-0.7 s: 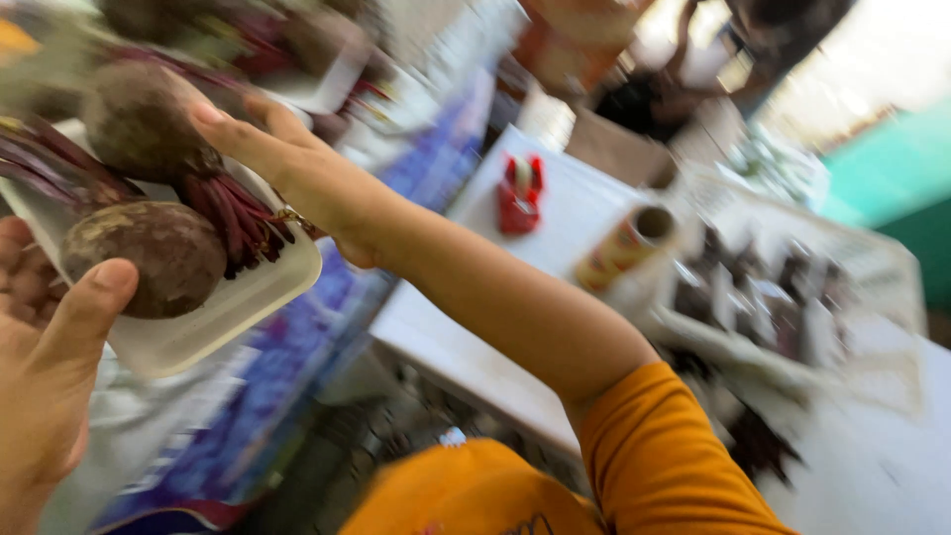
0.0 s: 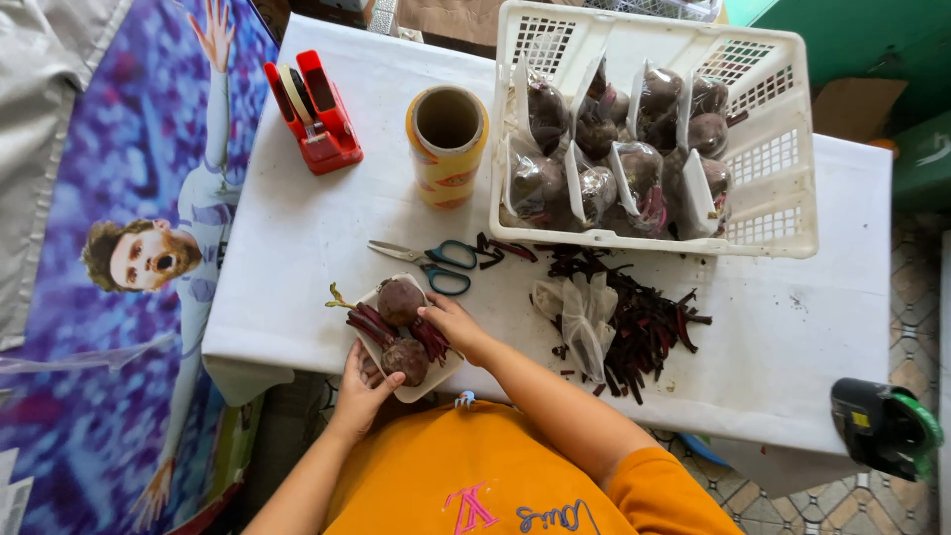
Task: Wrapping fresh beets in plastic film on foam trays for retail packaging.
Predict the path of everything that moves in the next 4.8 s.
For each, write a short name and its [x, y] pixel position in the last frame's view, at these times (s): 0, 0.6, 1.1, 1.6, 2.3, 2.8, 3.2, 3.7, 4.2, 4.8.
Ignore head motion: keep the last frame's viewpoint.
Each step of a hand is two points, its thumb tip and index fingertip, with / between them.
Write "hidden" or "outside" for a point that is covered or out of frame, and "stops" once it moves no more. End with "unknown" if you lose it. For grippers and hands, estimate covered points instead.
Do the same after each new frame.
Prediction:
white foam tray with two beets: [403, 336] [405, 330] [394, 325] [407, 323] [439, 320] [439, 320] [439, 320] [439, 320] [439, 320] [461, 348]
yellow roll of plastic film: [447, 149] [447, 149] [404, 157] [306, 235] [307, 261] [318, 283] [316, 276] [303, 273] [289, 267] [300, 275]
blue-handled scissors: [426, 260] [441, 266] [466, 267] stops
left hand: [409, 369]/[358, 337] [421, 230]/[418, 184] [373, 195]/[359, 178] [212, 238]/[226, 252] [216, 286]/[223, 293] [217, 267]/[234, 281] [280, 291]/[256, 262] [262, 269]/[266, 271] [266, 267]/[281, 275] [274, 259]/[274, 270]
right hand: [410, 307]/[419, 293] [465, 286]/[449, 272] [455, 344]/[456, 330] [465, 328]/[468, 317] [382, 287]/[378, 258] [323, 281]/[312, 250] [314, 264]/[311, 271] [332, 256]/[330, 258] [514, 353]/[520, 344] [493, 397]/[502, 388]

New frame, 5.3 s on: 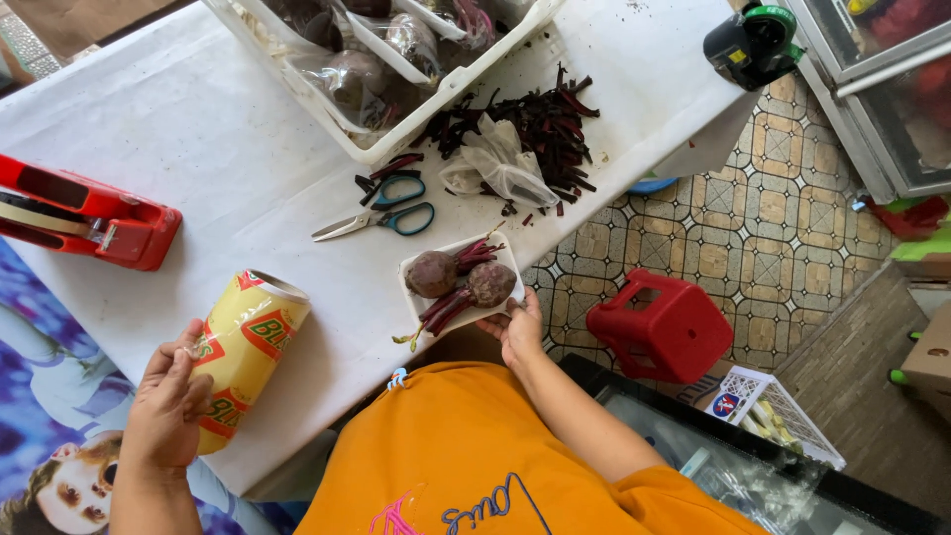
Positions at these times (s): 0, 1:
white foam tray with two beets: [462, 282] [496, 274]
yellow roll of plastic film: [238, 357] [278, 344]
left hand: [182, 352]/[190, 362] [279, 335]/[288, 323]
right hand: [511, 301]/[511, 287] [561, 262]/[553, 254]

